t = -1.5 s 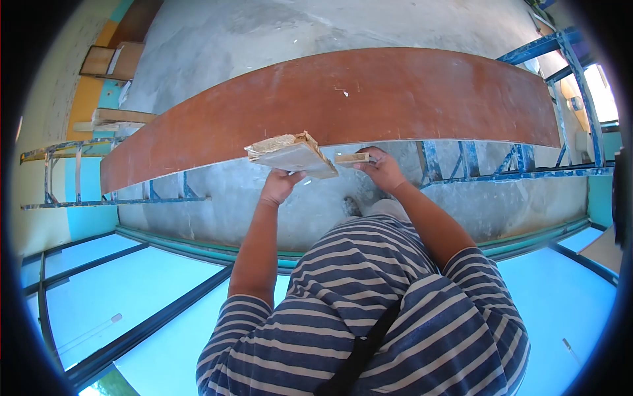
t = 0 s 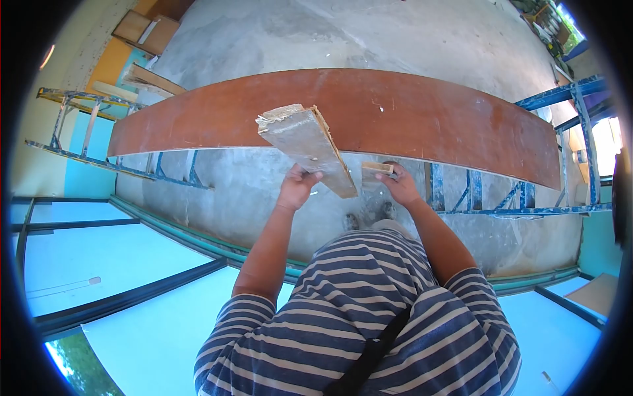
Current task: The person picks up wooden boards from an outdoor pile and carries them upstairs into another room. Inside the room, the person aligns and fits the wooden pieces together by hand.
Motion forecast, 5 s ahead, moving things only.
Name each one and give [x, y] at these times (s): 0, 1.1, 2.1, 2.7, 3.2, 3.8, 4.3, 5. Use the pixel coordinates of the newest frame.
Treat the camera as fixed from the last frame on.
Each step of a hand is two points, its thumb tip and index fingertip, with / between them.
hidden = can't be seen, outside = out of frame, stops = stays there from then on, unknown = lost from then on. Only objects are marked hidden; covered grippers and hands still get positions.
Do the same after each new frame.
long wooden board with a broken end: [313, 154] [343, 150] [353, 153] [312, 168] [306, 155] [290, 157] [272, 159] [269, 167]
shorter wooden board: [376, 172] [380, 162] [389, 163] [379, 163] stops
left hand: [320, 175]/[318, 163] [348, 169]/[346, 158] [359, 173]/[354, 162] [318, 183]/[311, 175] [309, 172]/[308, 158] [298, 174]/[297, 165] [281, 180]/[277, 169] [277, 185]/[273, 175]
right hand: [378, 176]/[382, 168] [381, 168]/[383, 162] [386, 168]/[384, 158] stops

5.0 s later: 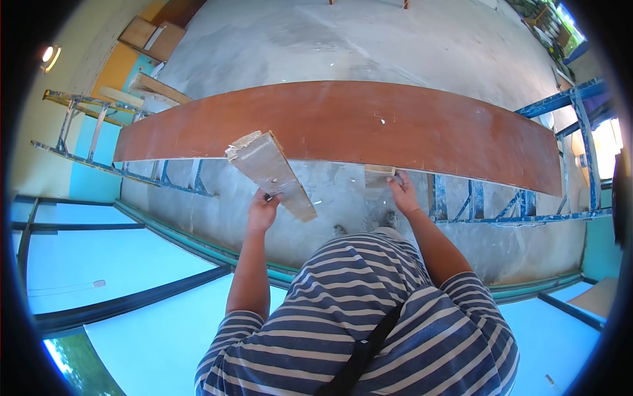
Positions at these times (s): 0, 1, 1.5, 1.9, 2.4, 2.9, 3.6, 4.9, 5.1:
long wooden board with a broken end: [273, 178] [345, 150] [302, 184] [271, 197] [142, 136] [181, 88] [278, 60] [323, 107] [329, 109]
shorter wooden board: [379, 177] [384, 175] [377, 176] [379, 176] [372, 182] [369, 180] [393, 180] [376, 177] [378, 177]
left hand: [280, 196]/[276, 186] [350, 173]/[348, 159] [315, 201]/[313, 192] [275, 214]/[270, 206] [148, 159]/[142, 146] [145, 68]/[150, 69] [221, 59]/[227, 56] [267, 116]/[267, 95] [270, 116]/[272, 91]
right hand: [390, 178]/[390, 171] [390, 179]/[390, 173] [392, 180]/[389, 172] [392, 179]/[392, 171] [401, 178]/[404, 169] [404, 182]/[407, 174] [396, 183]/[403, 183] [396, 182]/[399, 173] [395, 182]/[396, 172]

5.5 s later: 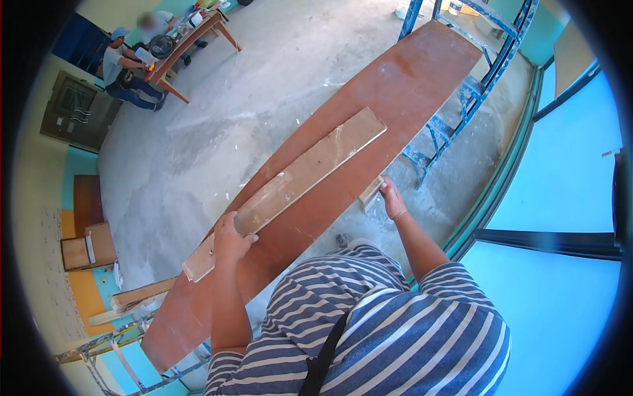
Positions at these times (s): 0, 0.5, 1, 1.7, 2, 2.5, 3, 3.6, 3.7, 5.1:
long wooden board with a broken end: [291, 185] [294, 182] [291, 185] [282, 195] [278, 199] [275, 198] [281, 193] [263, 207] [261, 209] [281, 193]
shorter wooden board: [371, 194] [371, 194] [372, 194] [380, 216] [369, 219] [360, 216] [364, 206] [364, 207] [360, 205] [399, 225]
left hand: [254, 238]/[235, 215] [255, 239]/[235, 214] [255, 240]/[233, 207] [253, 244]/[234, 212] [253, 244]/[234, 213] [252, 242]/[233, 211] [253, 240]/[235, 210] [251, 240]/[233, 212] [250, 240]/[232, 213] [263, 239]/[241, 203]
right hand: [383, 186]/[375, 178] [385, 186]/[375, 180] [384, 185]/[375, 180] [398, 196]/[390, 195] [388, 197]/[382, 188] [374, 198]/[371, 190] [376, 193]/[369, 184] [379, 189]/[371, 180] [378, 189]/[370, 179] [424, 212]/[416, 205]

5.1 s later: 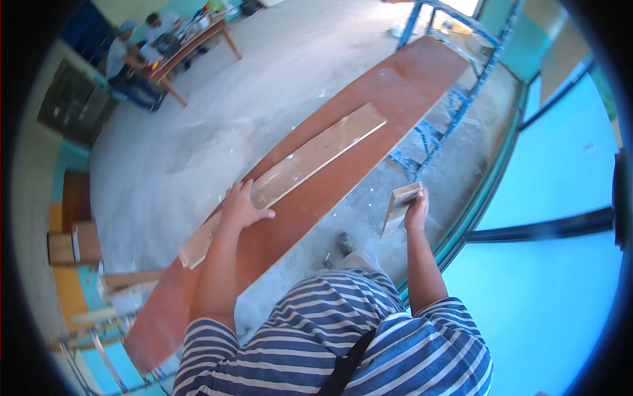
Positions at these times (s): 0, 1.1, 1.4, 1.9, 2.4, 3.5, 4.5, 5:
long wooden board with a broken end: [289, 172] [342, 147] [423, 107] [500, 102] [520, 86] [473, 40] [385, 17] [367, 38]
shorter wooden board: [398, 208] [480, 178] [495, 157] [521, 134] [544, 103] [501, 36] outside outside
left hand: [269, 216]/[249, 181] [317, 201]/[291, 173] [394, 157]/[375, 132] [484, 122]/[465, 112] [520, 102]/[503, 91] [484, 47]/[476, 52] [400, 15]/[402, 27] [373, 29]/[383, 38]
right hand: [421, 194]/[412, 189] [518, 166]/[509, 155] [534, 150]/[526, 141] [550, 129]/[542, 121] [560, 100]/[554, 96] [502, 18]/[496, 17] outside outside

